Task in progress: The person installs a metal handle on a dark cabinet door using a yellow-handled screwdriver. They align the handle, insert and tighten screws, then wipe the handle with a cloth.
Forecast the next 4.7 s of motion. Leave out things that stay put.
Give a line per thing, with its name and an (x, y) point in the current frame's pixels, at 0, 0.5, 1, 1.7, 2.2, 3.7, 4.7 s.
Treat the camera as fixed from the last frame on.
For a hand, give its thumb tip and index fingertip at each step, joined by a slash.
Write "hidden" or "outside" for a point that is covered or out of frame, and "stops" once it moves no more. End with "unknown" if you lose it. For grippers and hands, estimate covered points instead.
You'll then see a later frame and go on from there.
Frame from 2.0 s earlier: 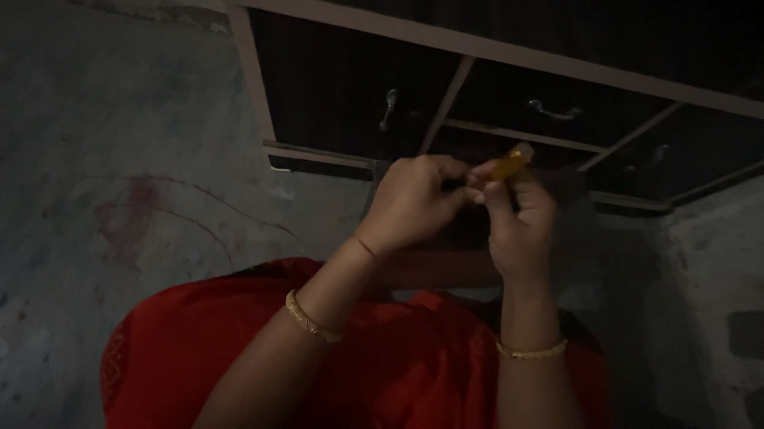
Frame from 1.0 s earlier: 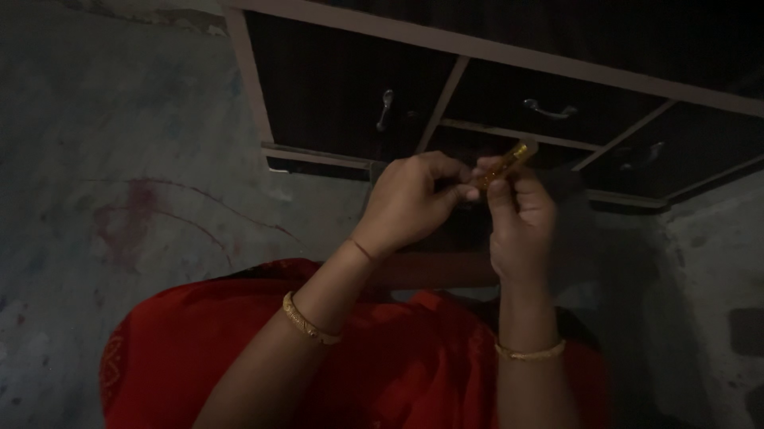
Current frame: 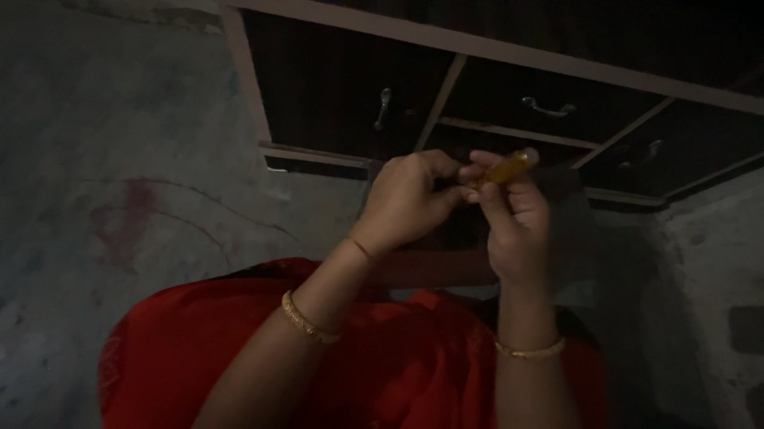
yellow-handled screwdriver: (501, 172) (502, 168) (487, 165) (505, 182) (482, 186) (477, 195) (496, 186)
dark wooden drawer with metal handle: (463, 238) (463, 238) (463, 238) (452, 221) (454, 225) (458, 227) (455, 231)
left hand: (473, 194)/(458, 187) (468, 190)/(464, 181) (473, 189)/(466, 181) (425, 138)/(443, 124) (390, 136)/(411, 121) (385, 162)/(416, 153) (386, 162)/(417, 155)
right hand: (486, 183)/(476, 159) (477, 178)/(476, 172) (510, 148)/(496, 123) (522, 184)/(516, 160) (488, 185)/(495, 183) (484, 206)/(509, 191) (572, 200)/(521, 176)

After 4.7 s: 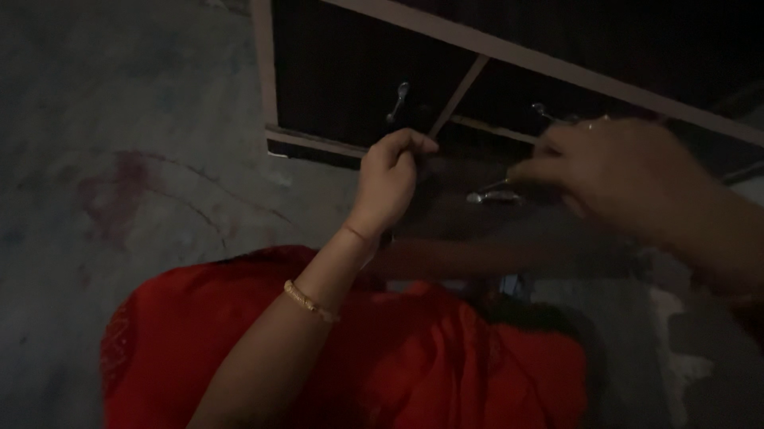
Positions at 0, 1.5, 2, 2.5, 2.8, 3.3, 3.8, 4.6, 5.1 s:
right hand: (577, 196)/(530, 173) (551, 205)/(516, 187) (549, 196)/(513, 183) (544, 182)/(510, 185) (534, 178)/(506, 180) (526, 186)/(515, 185) (543, 194)/(507, 180) (534, 183)/(500, 174) (530, 184)/(502, 175)

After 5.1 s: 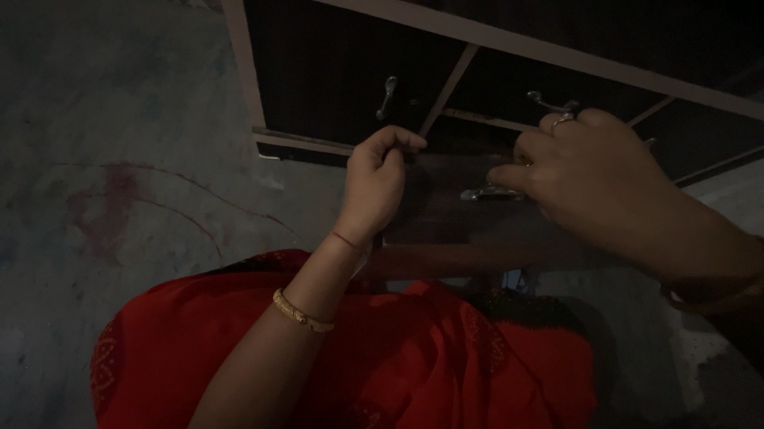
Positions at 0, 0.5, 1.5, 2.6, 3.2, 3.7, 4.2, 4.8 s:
yellow-handled screwdriver: hidden hidden (524, 156) outside stops
blue cloth: (514, 280) (514, 280) (514, 280) (514, 280) (522, 282) (524, 277) (598, 206) (561, 204)
right hand: (528, 181)/(498, 172) (520, 180)/(492, 171) (530, 163)/(506, 145) outside (509, 267)/(530, 249) (524, 250)/(530, 248) (540, 219)/(558, 209) (526, 203)/(552, 184)

